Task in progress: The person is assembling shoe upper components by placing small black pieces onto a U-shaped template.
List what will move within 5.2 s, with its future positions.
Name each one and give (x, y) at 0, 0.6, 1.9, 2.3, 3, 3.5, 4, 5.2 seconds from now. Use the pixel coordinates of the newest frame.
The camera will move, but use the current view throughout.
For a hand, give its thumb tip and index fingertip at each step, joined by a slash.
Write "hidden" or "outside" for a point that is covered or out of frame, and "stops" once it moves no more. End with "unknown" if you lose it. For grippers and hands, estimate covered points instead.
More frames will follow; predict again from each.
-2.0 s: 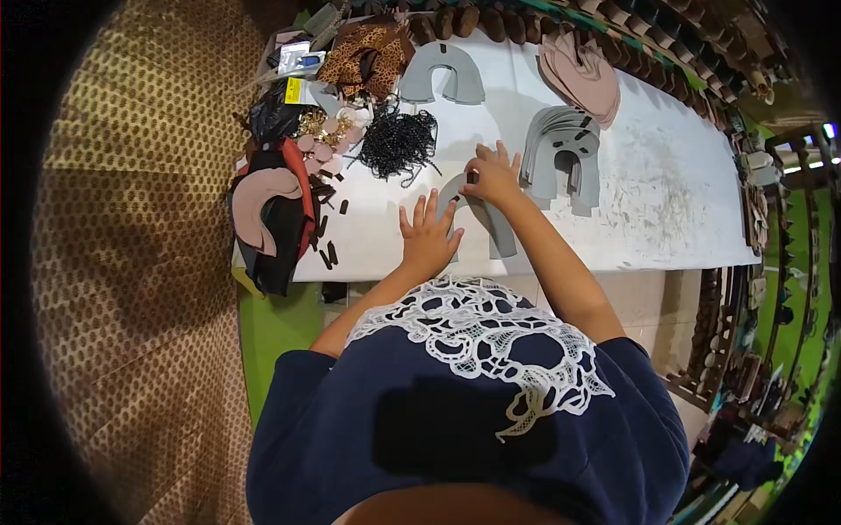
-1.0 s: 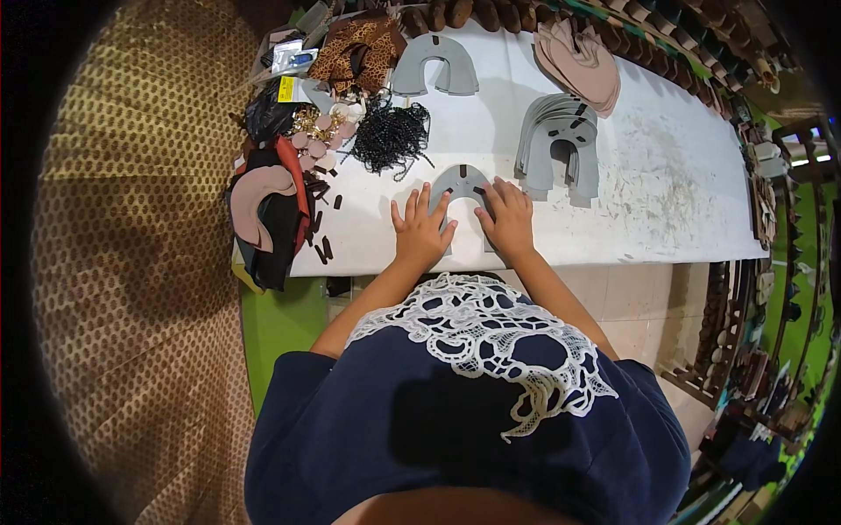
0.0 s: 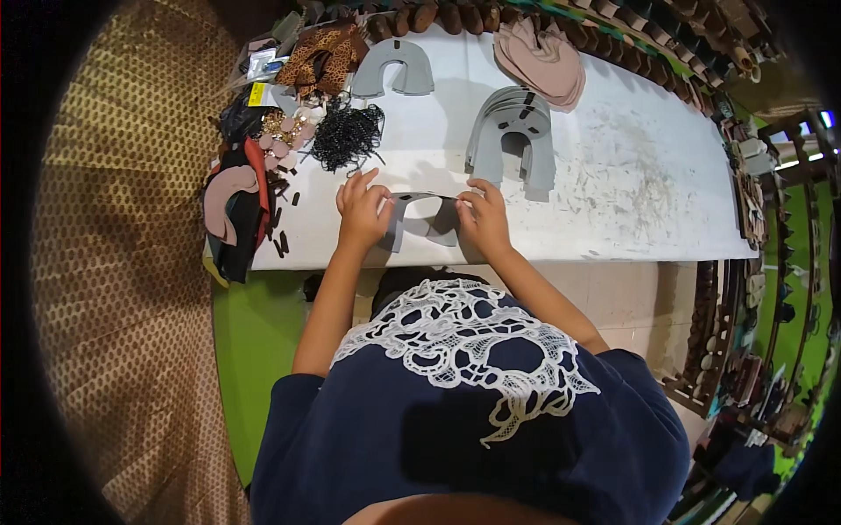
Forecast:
grey U-shaped shoe upper: (423, 197) (518, 124) stops
grey U-shaped shoe upper: (396, 52) (396, 52) (396, 52) (392, 54) (395, 87) (401, 166) (408, 176) (406, 176)
left hand: (389, 201)/(384, 196) (483, 134)/(474, 130) (375, 119)/(373, 112) (358, 105)/(361, 97) (371, 122)/(370, 119) (371, 238)/(370, 232) (414, 207)/(403, 176) (346, 227)/(346, 221)
right hand: (459, 206)/(461, 199) (545, 142)/(549, 139) (436, 142)/(433, 135) (428, 100)/(425, 92) (447, 129)/(446, 123) (459, 231)/(454, 222) (416, 213)/(419, 179) (362, 200)/(364, 196)

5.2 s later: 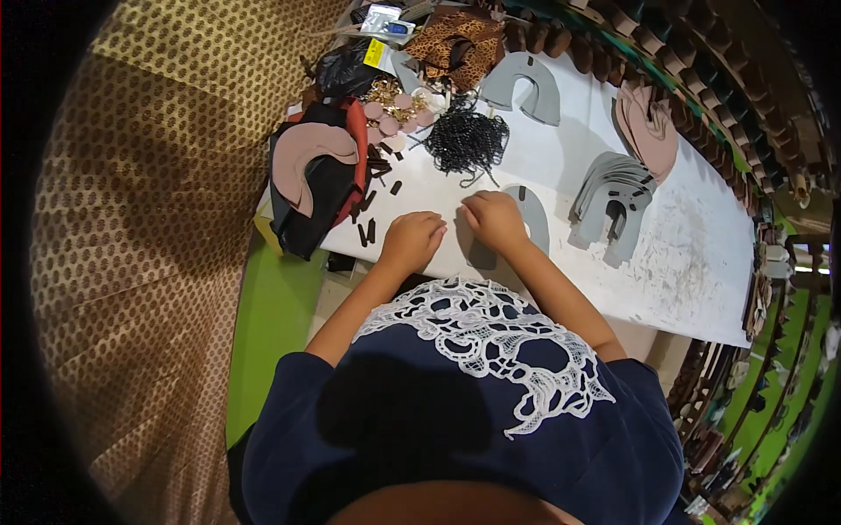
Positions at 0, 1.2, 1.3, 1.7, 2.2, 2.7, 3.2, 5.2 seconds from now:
small black strip: hidden (400, 175) (417, 183) (478, 210) (533, 233) (534, 215) stops
left hand: (443, 232)/(442, 225) (407, 195)/(407, 194) (416, 192)/(417, 194) (464, 209)/(462, 206) (509, 229)/(508, 222) (500, 204)/(497, 177) (504, 211)/(500, 197) (504, 202)/(504, 200)
right hand: (467, 210)/(469, 206) (421, 184)/(422, 176) (433, 192)/(433, 186) (483, 212)/(487, 201) (526, 236)/(528, 233) (526, 217)/(529, 218) (526, 218)/(526, 213) (528, 243)/(532, 225)

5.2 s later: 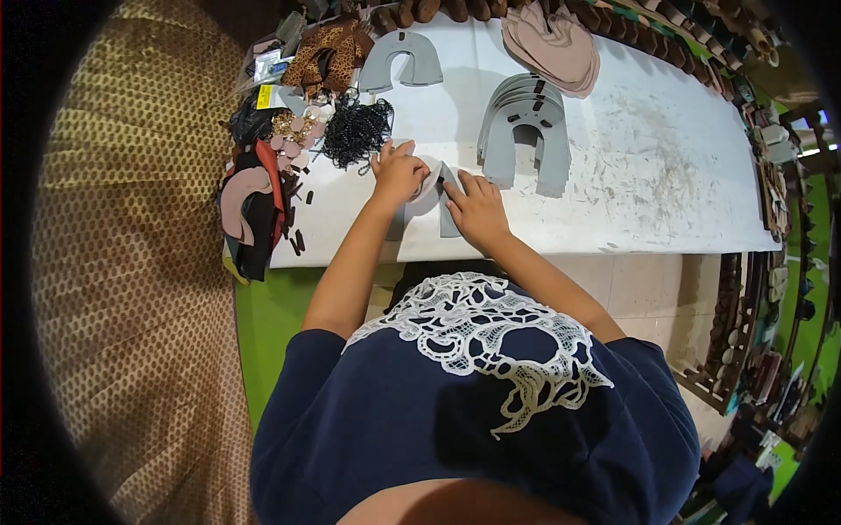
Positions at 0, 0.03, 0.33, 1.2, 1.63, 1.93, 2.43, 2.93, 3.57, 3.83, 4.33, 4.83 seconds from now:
grey U-shaped shoe upper: (439, 173) (438, 172) (433, 168) (427, 167) (421, 168) stops
small black strip: hidden hidden hidden hidden hidden hidden hidden (307, 242) (317, 213) (324, 202) (347, 184) (373, 183)
left hand: (424, 174)/(424, 173) (423, 173)/(423, 171) (418, 171)/(417, 169) (422, 167)/(409, 153) (430, 198)/(422, 168) (429, 205)/(405, 174) (377, 215)/(374, 206) (289, 222)/(290, 216) (313, 216)/(311, 210) (316, 207)/(313, 204) (341, 182)/(341, 180) (408, 190)/(406, 185)
right hand: (451, 204)/(449, 185) (451, 204)/(449, 185) (450, 205)/(446, 184) (451, 204)/(447, 183) (451, 204)/(447, 182) (452, 205)/(448, 183) (414, 201)/(415, 193) (319, 239)/(311, 238) (329, 212)/(327, 205) (334, 201)/(335, 194) (349, 189)/(352, 183) (436, 178)/(439, 170)

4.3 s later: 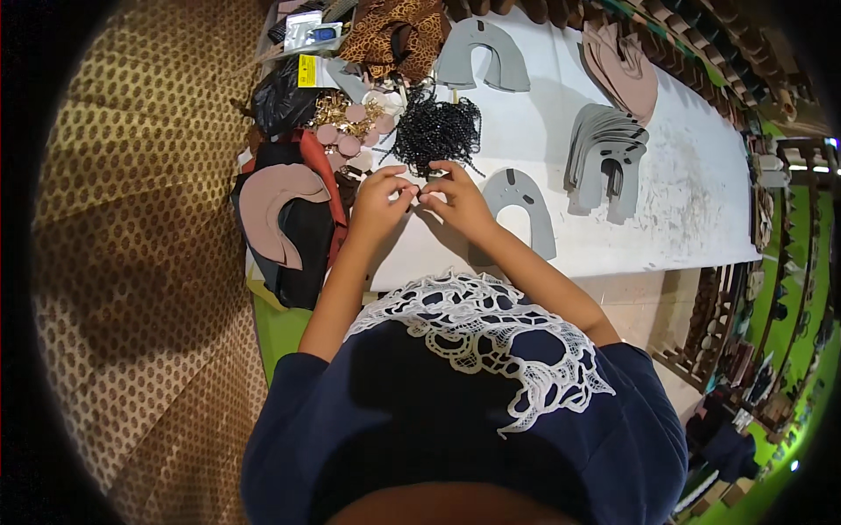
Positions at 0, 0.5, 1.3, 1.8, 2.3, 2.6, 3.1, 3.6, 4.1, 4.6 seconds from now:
small black strip: (528, 199) hidden hidden hidden hidden hidden (512, 209) (514, 210) (518, 211) hidden
small black strip: (418, 194) (446, 193) (484, 192) stops
left hand: (410, 191)/(408, 187) (483, 203)/(480, 198) (482, 197)/(479, 192) (483, 194)/(481, 190) (483, 210)/(487, 197) (485, 212)/(487, 194) (489, 227)/(484, 199) (491, 229)/(484, 200) (490, 226)/(475, 187) (490, 227)/(482, 191)
right hand: (423, 200)/(425, 193) (513, 193)/(515, 184) (505, 188)/(509, 168) (497, 189)/(505, 177) (489, 197)/(499, 179) (489, 193)/(501, 175) (488, 181)/(486, 179) (493, 189)/(492, 185) (500, 176)/(497, 173) (503, 174)/(499, 166)

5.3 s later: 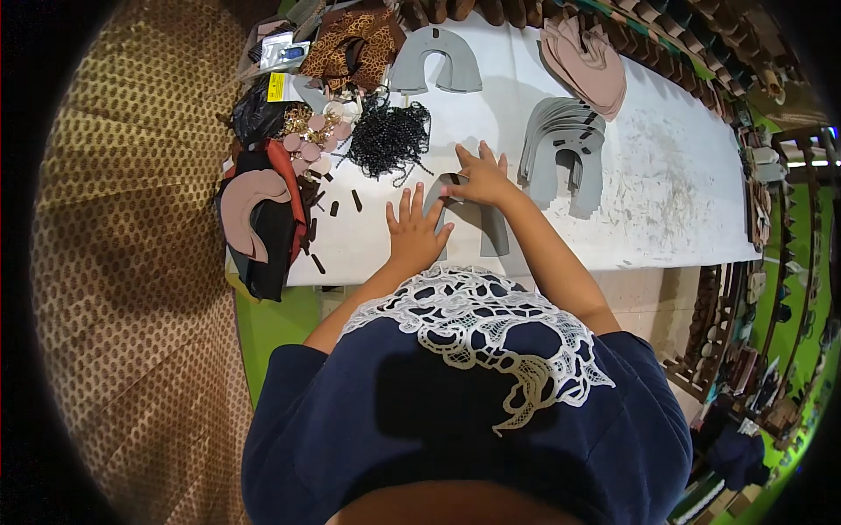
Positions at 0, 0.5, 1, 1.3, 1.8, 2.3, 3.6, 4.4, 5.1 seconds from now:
grey U-shaped shoe upper: (459, 188) (460, 185) (462, 185) (461, 185) (462, 189) (563, 190) (565, 144) (573, 141) (573, 141)
small black strip: hidden hidden (477, 195) (475, 194) (477, 198) (578, 203) hidden (588, 150) (588, 150)
small black strip: (446, 195) (446, 193) (447, 194) (445, 194) (445, 198) (537, 196) hidden (563, 142) (563, 142)
left hand: (449, 226)/(441, 198) (447, 223)/(441, 199) (444, 203)/(441, 199) (442, 202)/(439, 199) (434, 204)/(427, 194) (520, 196)/(504, 190) (554, 172)/(556, 130) (407, 94)/(409, 83) (403, 86)/(402, 84)
right hand: (445, 193)/(457, 181) (474, 180)/(475, 167) (482, 208)/(480, 195) (480, 209)/(480, 195) (484, 201)/(489, 192) (579, 201)/(584, 198) (553, 163)/(573, 137) (468, 107)/(466, 95) (469, 86)/(470, 82)

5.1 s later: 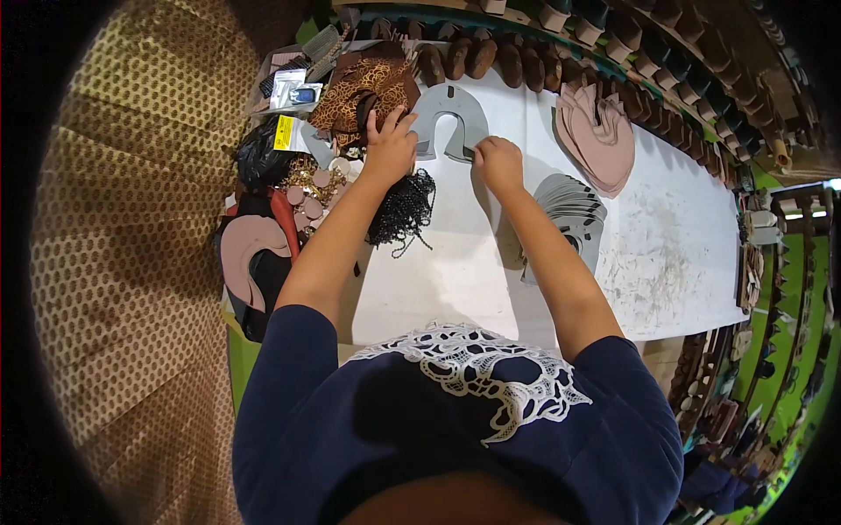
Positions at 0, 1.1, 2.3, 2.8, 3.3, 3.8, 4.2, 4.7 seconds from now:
grey U-shaped shoe upper: (449, 102) (454, 255) (452, 247) (456, 253) stops
small black strip: (356, 269) (356, 269) (356, 269) (356, 269) (356, 269) (357, 264) (391, 267) (440, 273)
left hand: (412, 146)/(411, 144) (448, 283)/(448, 251) unknown
right hand: (478, 152)/(479, 148) (452, 285)/(459, 253) (443, 255)/(455, 226) (456, 272)/(471, 239) (465, 300)/(481, 271) (433, 278)/(438, 275) (426, 274)/(428, 266) (443, 268)/(445, 260)

